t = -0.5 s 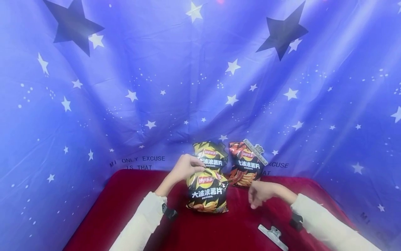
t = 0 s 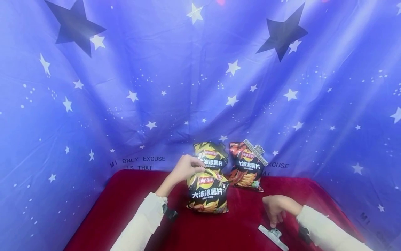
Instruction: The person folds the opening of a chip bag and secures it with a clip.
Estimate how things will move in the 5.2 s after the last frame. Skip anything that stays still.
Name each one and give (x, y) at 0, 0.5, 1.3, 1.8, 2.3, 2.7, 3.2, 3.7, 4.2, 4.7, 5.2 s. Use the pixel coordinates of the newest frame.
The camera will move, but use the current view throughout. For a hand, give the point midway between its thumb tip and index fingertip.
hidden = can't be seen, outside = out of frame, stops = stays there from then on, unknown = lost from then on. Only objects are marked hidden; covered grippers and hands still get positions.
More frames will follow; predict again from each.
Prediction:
silver metal bulldog clip: (273, 237) (274, 237) (261, 219) (259, 218) (244, 180) (234, 168) (225, 168) (218, 172) (217, 173) (215, 172) (214, 172)
right hand: (278, 227) (280, 232) (266, 213) (265, 212) (249, 176) (242, 163) (232, 164) (227, 167) (228, 169) (225, 170) (224, 168)

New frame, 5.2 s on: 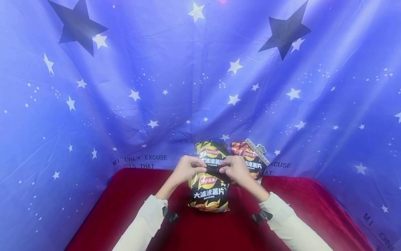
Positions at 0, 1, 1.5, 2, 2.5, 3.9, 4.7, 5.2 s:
left hand: (212, 169) (211, 168) (212, 168) (212, 167) (211, 168) (199, 170) (198, 180) (197, 177)
right hand: (225, 168) (224, 168) (223, 168) (223, 168) (228, 173) (229, 182) (231, 183) (233, 183)

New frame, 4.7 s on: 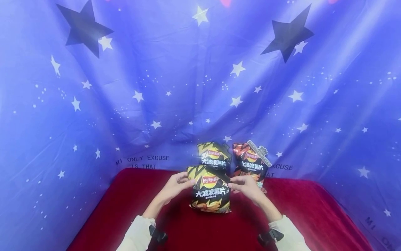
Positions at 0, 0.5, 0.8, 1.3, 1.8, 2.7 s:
black and yellow chip bag: (210, 191) (210, 191) (206, 184) (186, 164) (179, 163) (177, 164)
silver metal bulldog clip: (217, 174) (218, 173) (214, 165) (196, 147) (188, 146) (184, 148)
left hand: (200, 181) (199, 178) (193, 169) (174, 150) (169, 149) (169, 156)
right hand: (233, 184) (235, 185) (232, 177) (210, 159) (200, 158) (197, 160)

